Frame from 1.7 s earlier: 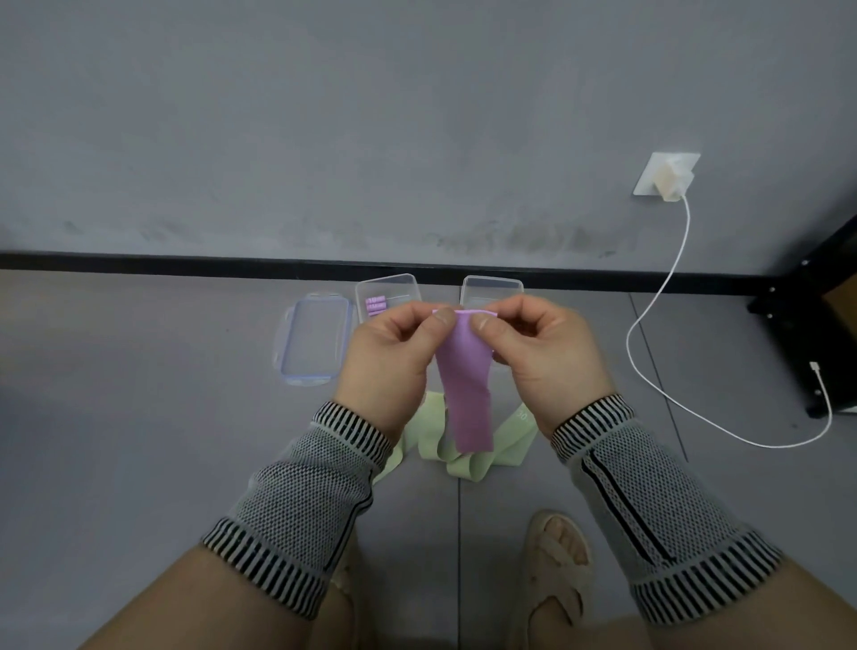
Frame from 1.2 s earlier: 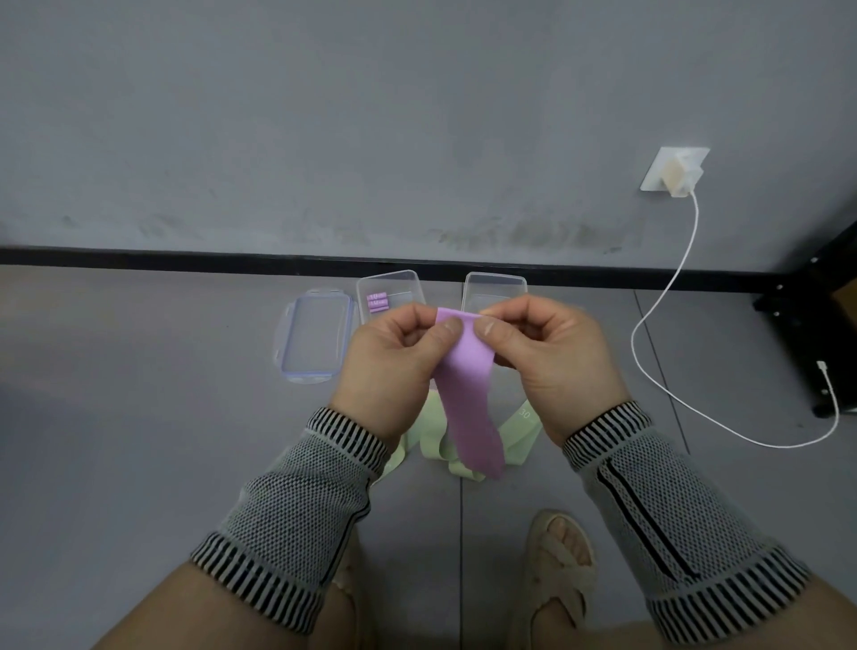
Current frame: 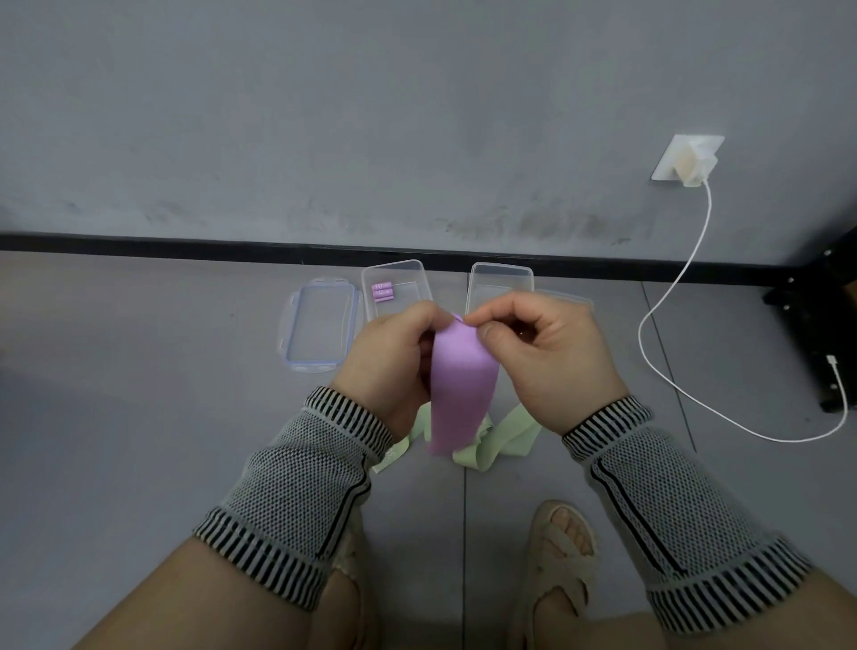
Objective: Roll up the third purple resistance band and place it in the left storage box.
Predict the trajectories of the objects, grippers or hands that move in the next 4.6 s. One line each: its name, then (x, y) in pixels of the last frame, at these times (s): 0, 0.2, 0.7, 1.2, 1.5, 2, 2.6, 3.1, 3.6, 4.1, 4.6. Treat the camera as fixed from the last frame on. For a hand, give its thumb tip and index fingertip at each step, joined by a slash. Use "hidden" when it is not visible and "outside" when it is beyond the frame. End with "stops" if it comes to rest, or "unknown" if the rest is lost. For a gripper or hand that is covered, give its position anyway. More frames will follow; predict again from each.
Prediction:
purple resistance band: (462, 379) (462, 383) (460, 374) (477, 377) (476, 374) (466, 391) (458, 371) (472, 384) (481, 377) (465, 370) (480, 379)
left hand: (457, 317)/(469, 330) (460, 319)/(474, 332) (461, 310)/(469, 326) (475, 314)/(483, 316) (477, 317)/(485, 318) (454, 322)/(469, 330) (461, 316)/(472, 328) (471, 320)/(483, 324) (479, 333)/(483, 317) (469, 317)/(467, 311) (469, 324)/(472, 311)
right hand: (482, 324)/(462, 321) (484, 323)/(466, 319) (478, 307)/(475, 309) (490, 298)/(487, 310) (479, 317)/(481, 308) (493, 319)/(467, 325) (478, 308)/(472, 318) (479, 322)/(485, 320) (478, 322)/(485, 316) (475, 310)/(474, 302) (487, 307)/(491, 307)

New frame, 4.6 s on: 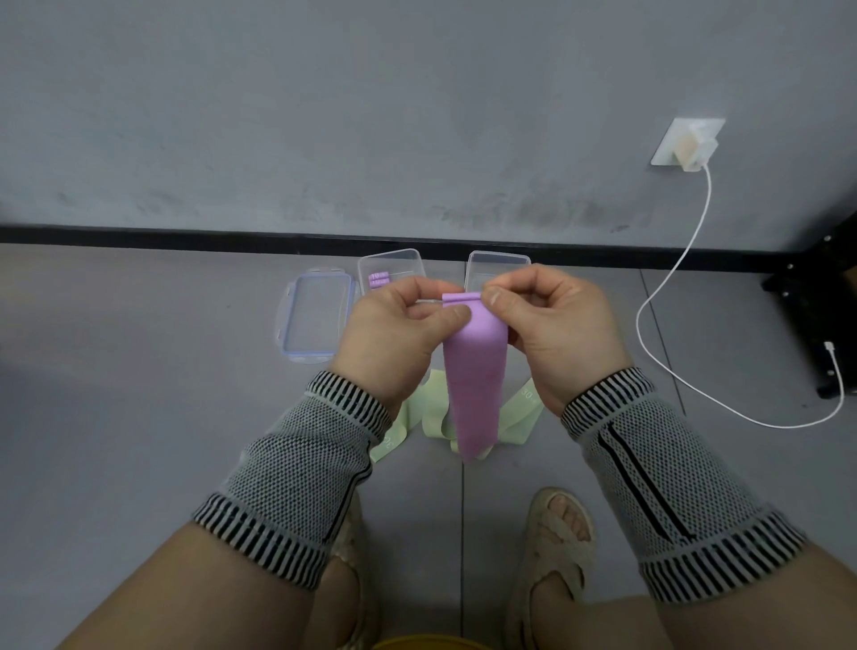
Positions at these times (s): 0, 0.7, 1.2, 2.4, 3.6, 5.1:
purple resistance band: (474, 367) (461, 361) (470, 359) (456, 352) (453, 347) (455, 338)
left hand: (463, 311)/(466, 298) (444, 304)/(449, 293) (457, 304)/(458, 304) (444, 310)/(463, 288) (446, 302)/(449, 289) (445, 296)/(447, 286)
right hand: (481, 294)/(485, 293) (468, 301)/(470, 288) (477, 301)/(477, 296) (480, 300)/(482, 294) (475, 302)/(474, 285) (476, 304)/(473, 281)

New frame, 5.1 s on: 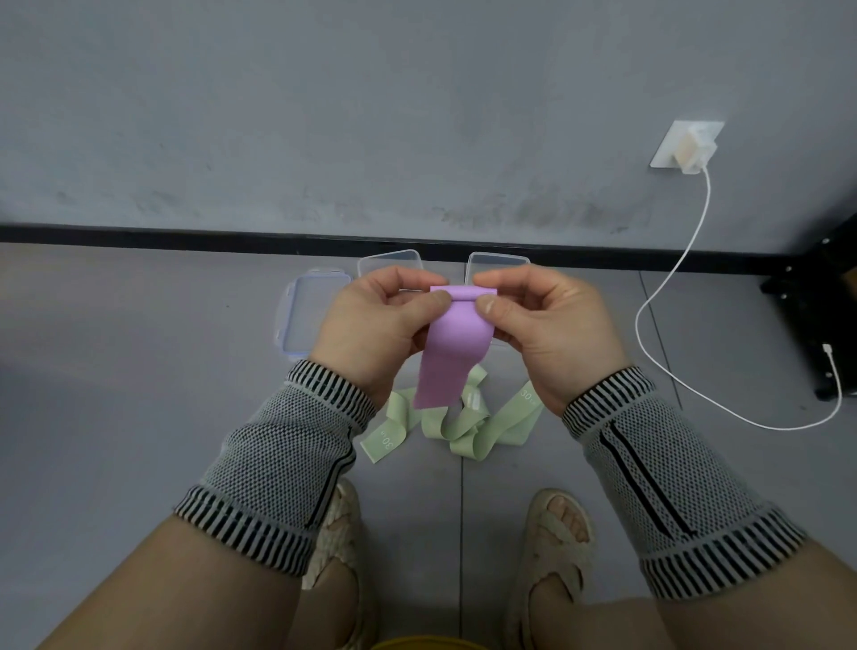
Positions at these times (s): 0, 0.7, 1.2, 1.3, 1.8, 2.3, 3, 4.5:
purple resistance band: (455, 339) (456, 344) (472, 348) (464, 341) (451, 342) (464, 332) (452, 330) (435, 347)
left hand: (445, 297)/(448, 287) (447, 299)/(447, 288) (453, 306)/(455, 286) (450, 311)/(457, 289) (439, 297)/(444, 281) (446, 291)/(449, 285) (431, 332)/(441, 307) (443, 336)/(444, 294)
right hand: (476, 305)/(474, 282) (473, 305)/(472, 285) (478, 297)/(480, 284) (479, 298)/(481, 282) (475, 295)/(471, 274) (478, 298)/(476, 284) (488, 313)/(489, 289) (450, 378)/(442, 300)

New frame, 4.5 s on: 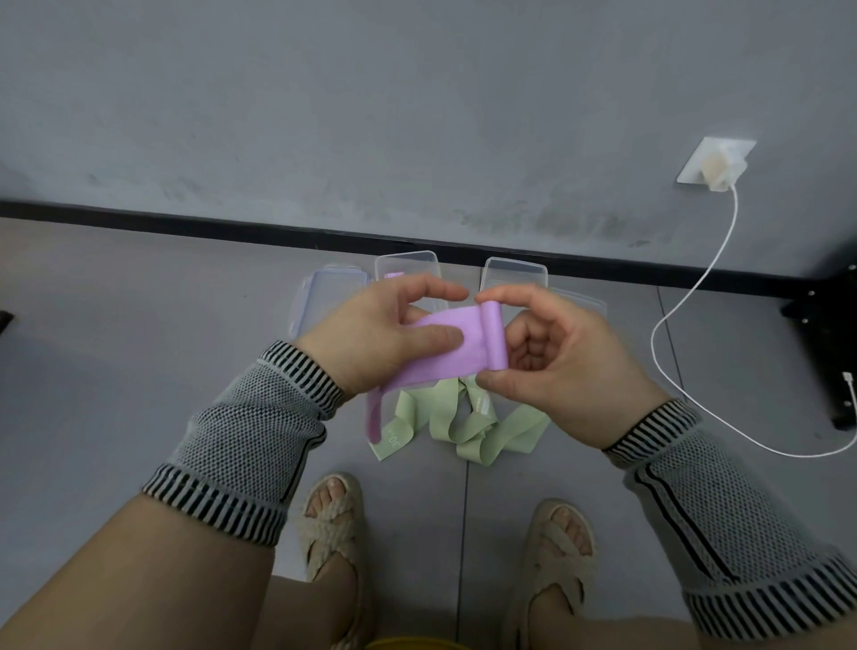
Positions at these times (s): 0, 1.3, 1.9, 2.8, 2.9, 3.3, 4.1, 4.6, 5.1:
purple resistance band: (459, 348) (454, 348) (473, 339) (472, 333) (474, 337) (459, 332) (469, 336) (471, 343) (465, 337)
left hand: (468, 338)/(471, 296) (473, 329)/(484, 279) (468, 329)/(475, 295) (489, 303)/(476, 266) (499, 307)/(476, 269) (491, 311)/(476, 275) (464, 319)/(479, 272) (490, 307)/(475, 273) (475, 307)/(479, 272)
right hand: (473, 380)/(471, 302) (462, 386)/(461, 297) (488, 378)/(488, 295) (484, 359)/(476, 301) (483, 350)/(473, 307) (466, 373)/(473, 274) (478, 369)/(482, 298) (467, 367)/(463, 299) (484, 338)/(478, 283)

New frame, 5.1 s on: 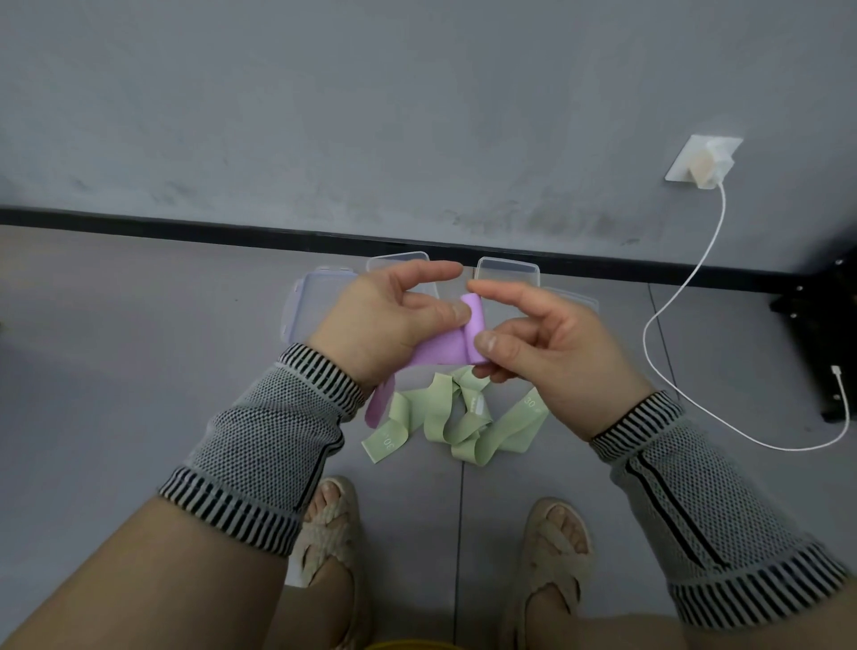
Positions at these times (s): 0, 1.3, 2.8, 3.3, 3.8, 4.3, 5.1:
purple resistance band: (454, 339) (463, 351) (468, 347) (453, 330) (457, 338) (457, 337) (460, 305)
left hand: (464, 308)/(467, 274) (478, 317)/(474, 271) (485, 320)/(471, 276) (465, 305)/(460, 297) (474, 308)/(469, 302) (469, 310)/(463, 295) (491, 302)/(463, 278)
right hand: (473, 340)/(466, 285) (466, 349)/(475, 305) (459, 371)/(457, 316) (474, 334)/(480, 268) (464, 335)/(474, 290) (456, 360)/(461, 285) (449, 346)/(471, 291)

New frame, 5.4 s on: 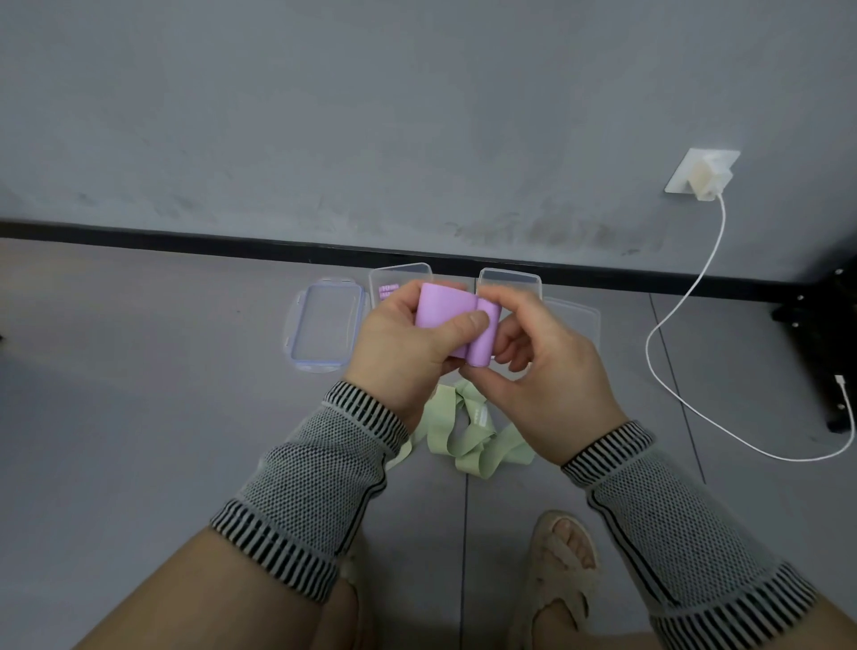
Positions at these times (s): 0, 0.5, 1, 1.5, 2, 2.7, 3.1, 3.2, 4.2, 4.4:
purple resistance band: (461, 318) (470, 324) (467, 320) (471, 324) (465, 324) (471, 341) (465, 331) (475, 329) (475, 349) (484, 351)
left hand: (482, 314)/(472, 290) (462, 298)/(480, 286) (450, 290)/(472, 279) (464, 298)/(485, 289) (488, 316)/(483, 289) (473, 320)/(488, 308) (468, 310)/(487, 296) (469, 318)/(482, 307) (465, 325)/(474, 336) (487, 331)/(487, 337)
right hand: (459, 359)/(474, 289) (470, 349)/(480, 290) (467, 350)/(495, 289) (477, 351)/(487, 293) (468, 350)/(479, 281) (464, 356)/(462, 294) (457, 357)/(469, 286) (465, 356)/(478, 291) (466, 389)/(469, 319) (471, 376)/(468, 315)

